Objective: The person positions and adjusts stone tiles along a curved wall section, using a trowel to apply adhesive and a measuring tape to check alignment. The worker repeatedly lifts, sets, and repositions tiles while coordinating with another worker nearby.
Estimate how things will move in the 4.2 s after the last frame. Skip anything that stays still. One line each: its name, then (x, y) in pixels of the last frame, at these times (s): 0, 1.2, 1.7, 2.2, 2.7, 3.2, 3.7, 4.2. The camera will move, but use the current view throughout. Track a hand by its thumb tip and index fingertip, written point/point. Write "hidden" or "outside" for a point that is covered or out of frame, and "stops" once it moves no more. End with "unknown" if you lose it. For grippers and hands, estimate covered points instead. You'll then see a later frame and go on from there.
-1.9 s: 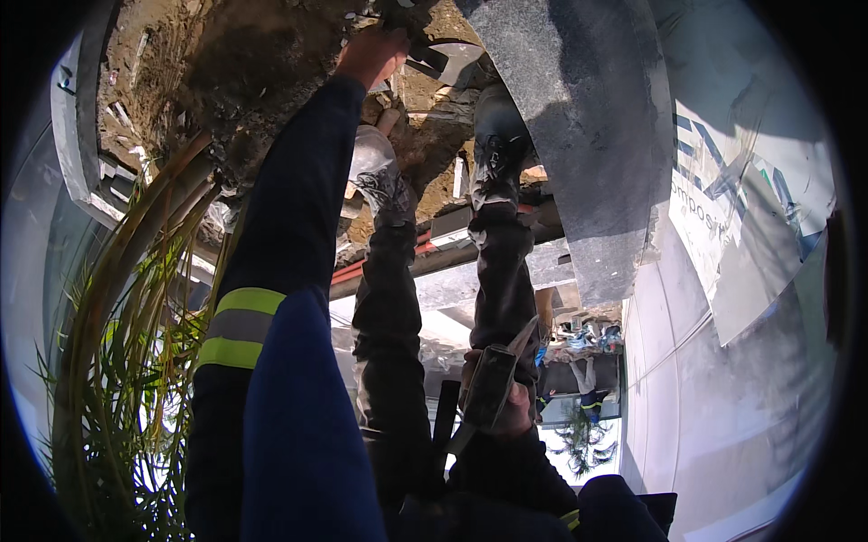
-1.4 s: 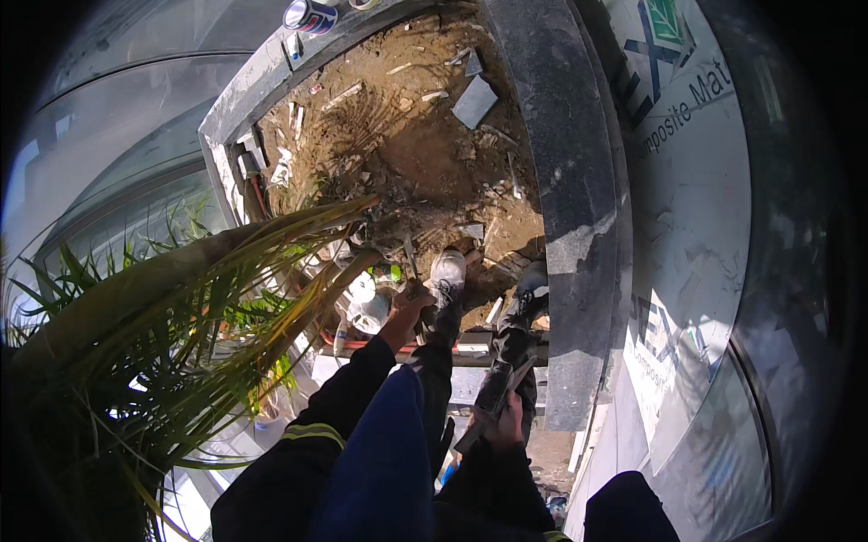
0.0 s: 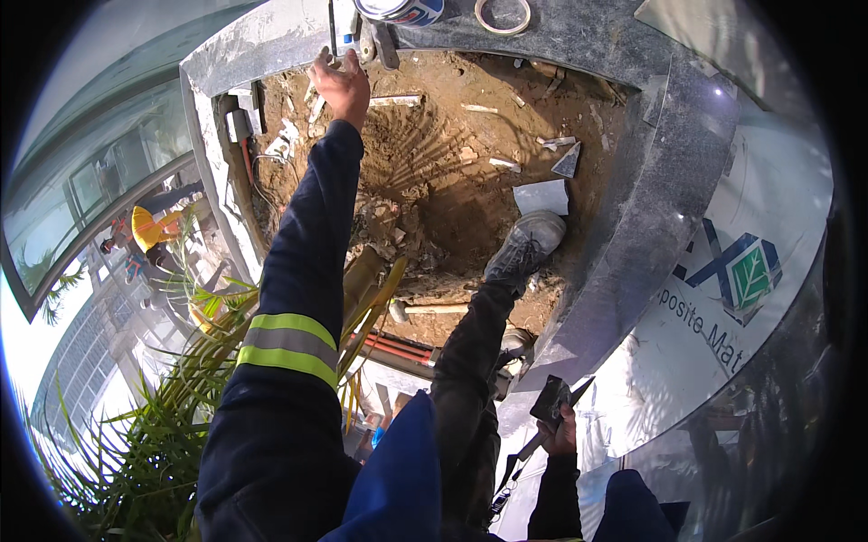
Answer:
pointed steel trowel: (575, 397) (523, 402) (531, 393) (522, 388) (533, 418) (502, 477) (490, 473) (480, 470)
long aluminium straightedge: hidden hidden hidden hidden hidden (545, 464) (516, 509) outside
small dark container: (549, 400) outside outside (501, 23) stops
left hand: (364, 52)/(337, 49) outside (446, 11)/(411, 14) (459, 91)/(450, 100) (393, 460)/(404, 448) (428, 438)/(431, 428) (423, 474)/(426, 466) outside
right hand: (564, 408)/(553, 400) (513, 410)/(505, 408) (517, 408)/(508, 411) (510, 403)/(500, 407) (517, 428)/(505, 429) (493, 479)/(495, 469) (454, 462)/(454, 453) (470, 473)/(470, 464)

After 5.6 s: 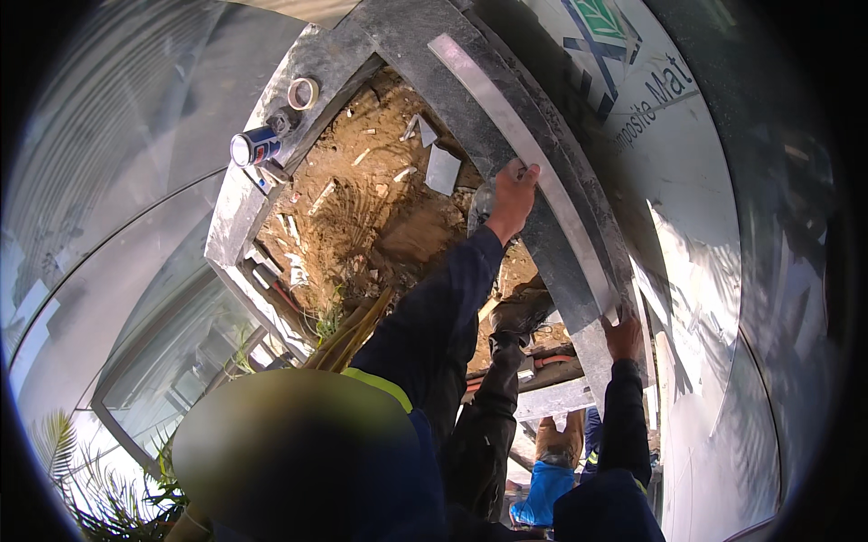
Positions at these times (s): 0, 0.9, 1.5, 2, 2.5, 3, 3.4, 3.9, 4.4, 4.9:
pointed steel trowel: (617, 312) (548, 232) (545, 229) (554, 257) (570, 278) (593, 330) (599, 458) (574, 411) (587, 413) (550, 394)
long aluminium straightedge: (559, 203) (535, 213) (534, 211) (537, 247) (549, 279) (559, 297) (537, 278) stops
left hand: (542, 167)/(543, 170) (455, 65)/(431, 64) (448, 65)/(435, 63) (418, 53)/(400, 46) (414, 40)/(398, 39) (419, 41)/(405, 39) (413, 37)/(403, 36) stops
right hand: (604, 321)/(622, 302) (551, 247)/(564, 238) (550, 245)/(563, 234) (545, 279)/(571, 258) (560, 295)/(581, 285) (579, 350)/(605, 346) (587, 468)/(591, 461) (565, 425)/(573, 417) (577, 423)/(587, 417) (540, 408)/(549, 401)

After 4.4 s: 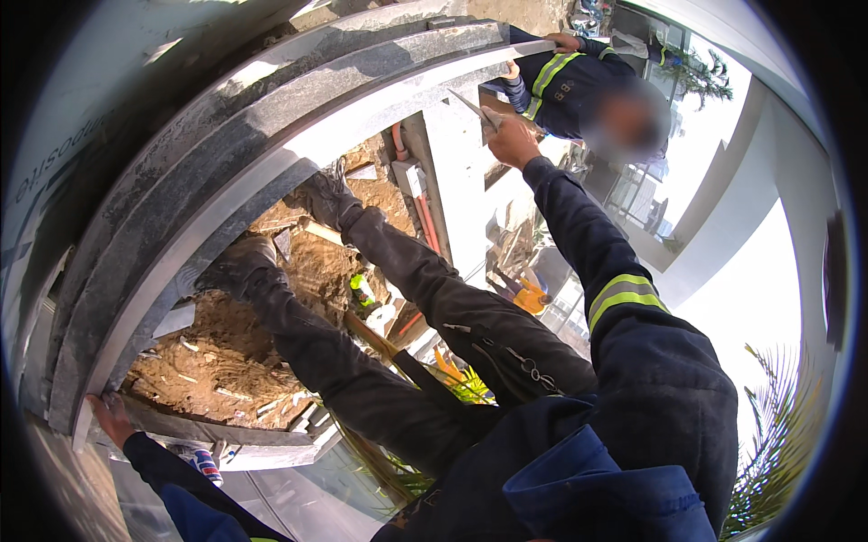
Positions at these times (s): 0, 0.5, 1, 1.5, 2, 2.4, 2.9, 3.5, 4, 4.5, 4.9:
pointed steel trowel: (475, 110) (428, 172) (423, 236) (415, 241) (399, 251) (388, 257) (371, 259) (196, 259) (93, 344) (69, 428) (111, 314)
long aluminium straightedge: (292, 152) (293, 153) (294, 150) (296, 147) (291, 153) (289, 155) (284, 160) (174, 247) (107, 348) stops
left hand: (85, 393)/(88, 390) (85, 392)/(88, 389) (85, 394)/(89, 392) (85, 392)/(90, 390) (84, 395)/(89, 393) (86, 395)/(91, 394) (92, 400)/(91, 406) (92, 363)/(88, 395) stops
right hand: (486, 130)/(482, 109) (445, 194)/(441, 172) (442, 254)/(433, 229) (439, 262)/(431, 237) (426, 272)/(415, 245) (410, 277)/(402, 248) (403, 282)/(384, 248) (256, 270)/(197, 256) (110, 321)/(88, 347) (74, 416)/(65, 417) (133, 300)/(103, 328)

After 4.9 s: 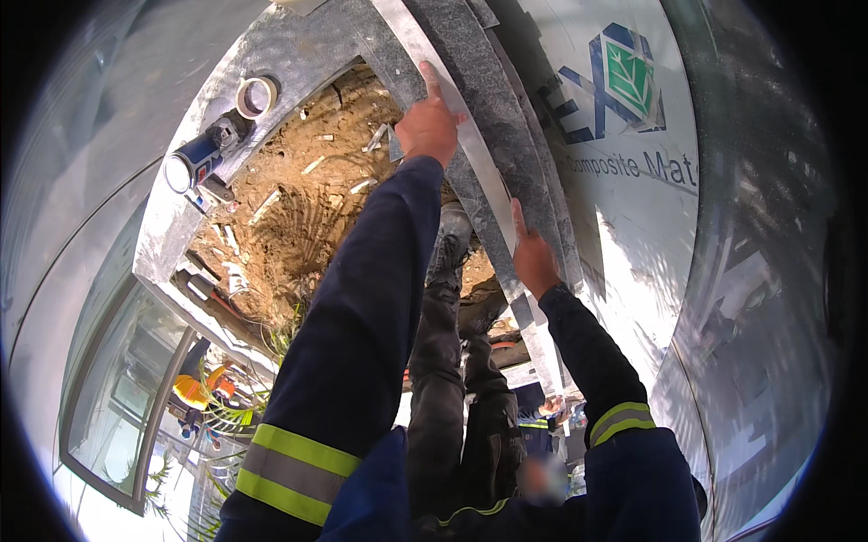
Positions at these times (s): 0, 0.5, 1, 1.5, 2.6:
pointed steel trowel: (511, 196) (524, 206) (536, 215) (548, 303) hidden
long aluminium straightedge: (491, 183) (507, 225) (510, 247) (522, 264) (522, 257)
left hand: (461, 118)/(418, 64) (451, 110)/(414, 75) (444, 106)/(403, 69) (439, 89)/(398, 43) (452, 113)/(413, 63)
right hand: (514, 227)/(507, 182) (446, 78)/(441, 51) (548, 271)/(545, 231) (556, 328)/(550, 296) (432, 61)/(431, 51)

